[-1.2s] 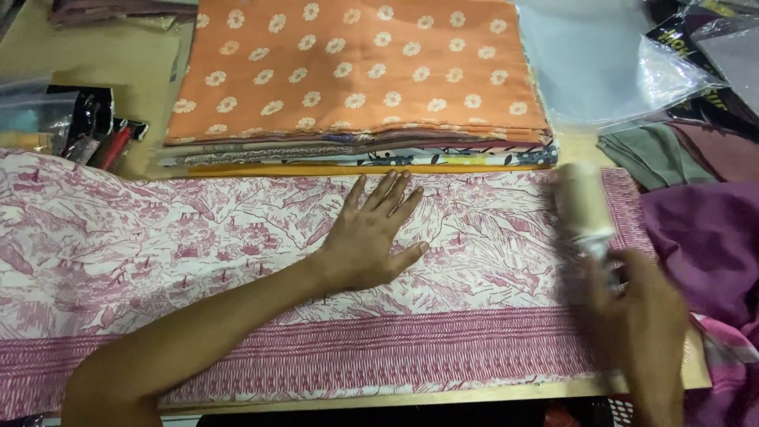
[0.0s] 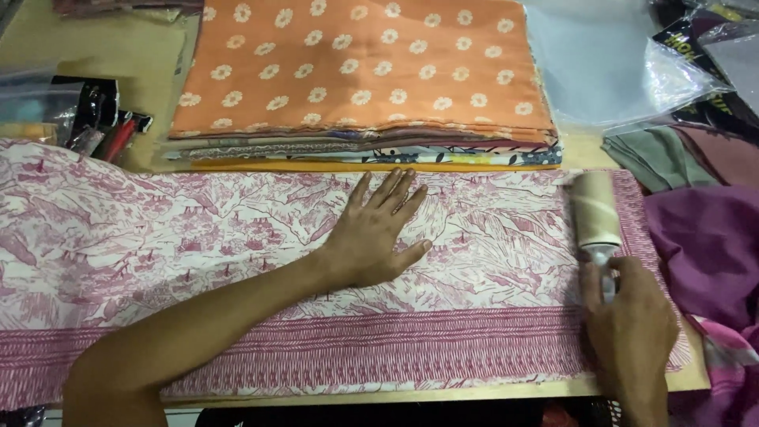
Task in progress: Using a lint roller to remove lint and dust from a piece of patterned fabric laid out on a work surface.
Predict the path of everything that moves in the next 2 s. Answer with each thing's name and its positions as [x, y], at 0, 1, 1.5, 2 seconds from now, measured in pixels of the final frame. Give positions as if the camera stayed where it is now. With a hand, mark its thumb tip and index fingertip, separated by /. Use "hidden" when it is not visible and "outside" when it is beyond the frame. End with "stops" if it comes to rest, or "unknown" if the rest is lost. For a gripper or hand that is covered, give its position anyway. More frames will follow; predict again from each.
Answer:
lint roller with white handle: [599, 235] [484, 264] [568, 238] [625, 233]
right hand: [587, 266]/[607, 273] [502, 311]/[512, 290] [571, 277]/[586, 275] [616, 262]/[635, 264]

